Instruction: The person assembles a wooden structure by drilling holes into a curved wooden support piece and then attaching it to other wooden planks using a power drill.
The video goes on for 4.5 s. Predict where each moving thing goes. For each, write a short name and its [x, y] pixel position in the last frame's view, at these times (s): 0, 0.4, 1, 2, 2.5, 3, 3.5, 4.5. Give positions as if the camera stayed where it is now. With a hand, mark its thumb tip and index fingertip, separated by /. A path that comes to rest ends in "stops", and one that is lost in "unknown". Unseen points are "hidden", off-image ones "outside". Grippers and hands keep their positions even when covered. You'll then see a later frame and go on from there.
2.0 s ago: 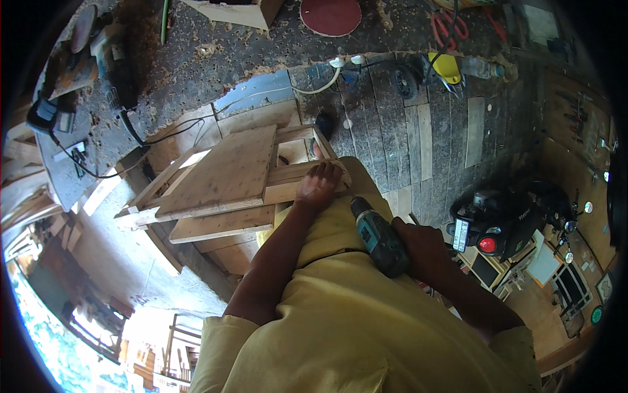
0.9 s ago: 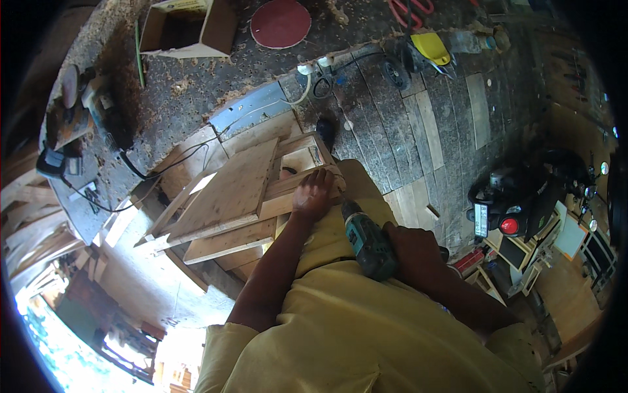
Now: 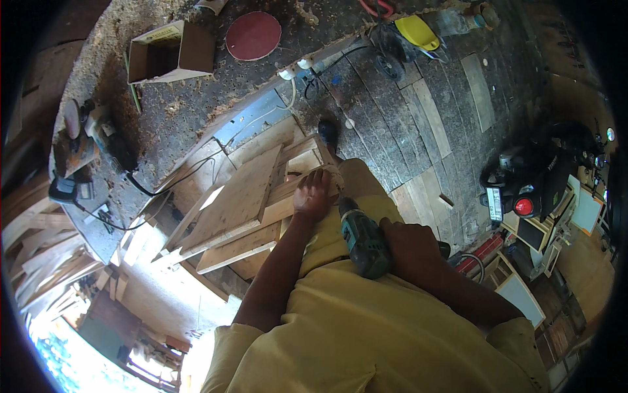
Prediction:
right hand: [386, 250]/[390, 232] [381, 253]/[391, 234] [377, 257]/[386, 202] unknown

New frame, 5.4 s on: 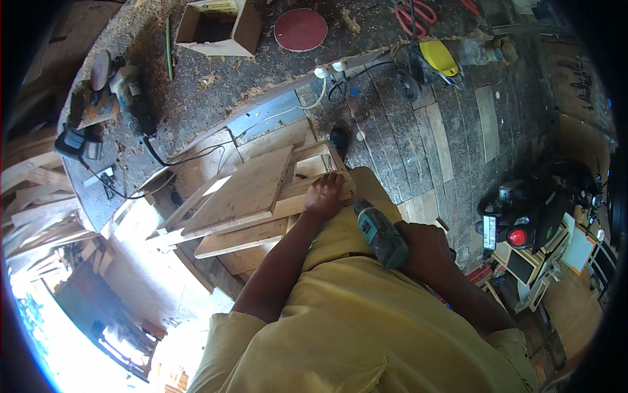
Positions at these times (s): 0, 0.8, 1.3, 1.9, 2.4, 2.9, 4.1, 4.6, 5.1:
teal cordless drill: [382, 237] [385, 236] [394, 229] [395, 231] [396, 225] [397, 229] [413, 201] [419, 201] [433, 160]
curved wooden support piece: [259, 212] [258, 214] [255, 215] [257, 217] [256, 219] [255, 218] [254, 211] [257, 210] [249, 184]
left hand: [347, 199]/[340, 181] [350, 198]/[341, 180] [350, 200]/[341, 181] [351, 202]/[342, 181] [351, 202]/[343, 181] [352, 201]/[343, 179] [339, 195]/[341, 167] [347, 197]/[347, 170] [364, 173]/[361, 154]
right hand: [387, 257]/[402, 239] [389, 258]/[404, 238] [394, 256]/[406, 233] [393, 256]/[401, 233] [388, 245]/[401, 232] [393, 257]/[403, 233] [400, 225]/[411, 208] [408, 221]/[417, 209] [421, 180]/[423, 164]

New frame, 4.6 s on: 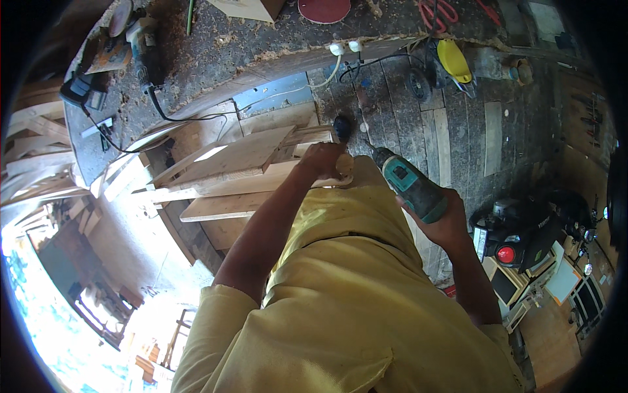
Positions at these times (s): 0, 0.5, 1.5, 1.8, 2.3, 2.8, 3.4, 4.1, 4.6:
teal cordless drill: [414, 189] [427, 162] [424, 146] [425, 163] [452, 99] outside outside outside outside
curved wooden support piece: [247, 181] [243, 157] [238, 177] [240, 178] [232, 179] [230, 183] [227, 182] stops
left hand: [341, 179]/[344, 151] [360, 159]/[360, 140] [342, 172]/[342, 144] [339, 170]/[338, 142] [348, 176]/[341, 149] [330, 174]/[314, 154] [330, 178]/[314, 157] [334, 173]/[317, 147] [332, 169]/[312, 143]
right hand: [402, 204]/[412, 194] [419, 167]/[422, 152] [410, 164]/[416, 149] [416, 181]/[422, 167] [431, 114]/[442, 74] outside outside outside outside

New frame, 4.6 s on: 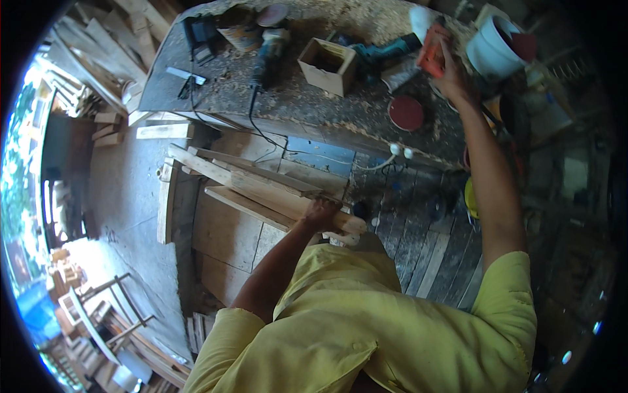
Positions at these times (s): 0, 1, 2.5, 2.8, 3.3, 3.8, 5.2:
orange corded drill: [433, 52] [377, 299] [353, 286] [349, 291] [351, 292] [360, 295] [347, 286]
curved wooden support piece: [263, 193] [269, 203] [270, 204] [274, 207] [275, 209] [272, 207] [271, 206]
left hand: [343, 236]/[339, 209] [340, 242]/[338, 214] [334, 241]/[334, 222] [331, 238]/[333, 219] [325, 243]/[330, 228] [329, 239]/[334, 223] [331, 239]/[335, 223]
right hand: [438, 78]/[445, 38] [365, 323]/[393, 292] [340, 310]/[369, 275] [339, 315]/[366, 282] [339, 315]/[368, 286] [352, 319]/[377, 284] [337, 311]/[362, 275]

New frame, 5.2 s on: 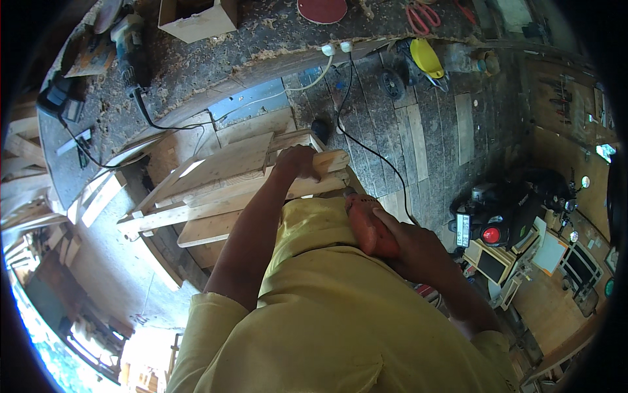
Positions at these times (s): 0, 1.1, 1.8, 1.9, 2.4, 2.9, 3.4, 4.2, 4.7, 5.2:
orange corded drill: [371, 227] [400, 210] [379, 220] [378, 221] [378, 222] [378, 222] [381, 218] [375, 222] [371, 220] [375, 214]
right hand: [380, 260]/[381, 208] [410, 237]/[408, 194] [385, 251]/[389, 202] [383, 252]/[389, 203] [383, 253]/[389, 204] [379, 251]/[390, 207] [381, 247]/[395, 202] [381, 254]/[387, 205] [381, 249]/[381, 202] [379, 241]/[382, 194]

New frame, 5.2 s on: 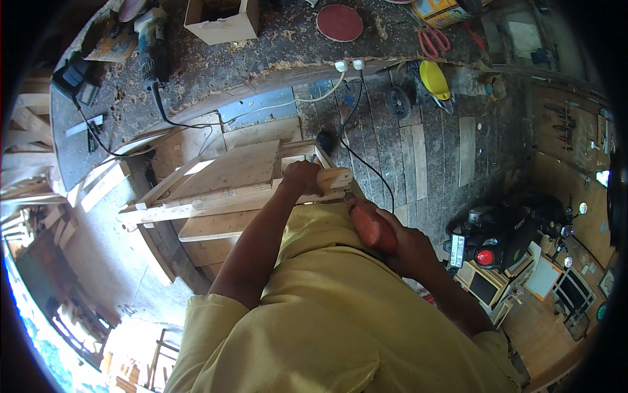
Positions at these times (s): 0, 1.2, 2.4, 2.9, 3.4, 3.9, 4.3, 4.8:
orange corded drill: [373, 227] [451, 132] [376, 30] [386, 32] stops
left hand: [320, 197]/[313, 176] [321, 193]/[315, 167] [326, 192]/[317, 167] [347, 181]/[337, 162] [335, 189]/[318, 170] [331, 191]/[317, 168] [330, 188]/[317, 165] [329, 193]/[317, 167]
right hand: [375, 253]/[382, 209] [454, 189]/[477, 130] [401, 60]/[401, 20] [410, 62]/[410, 18] [398, 82]/[412, 55] [336, 164]/[330, 169] [338, 160]/[336, 166] [337, 173]/[336, 172]

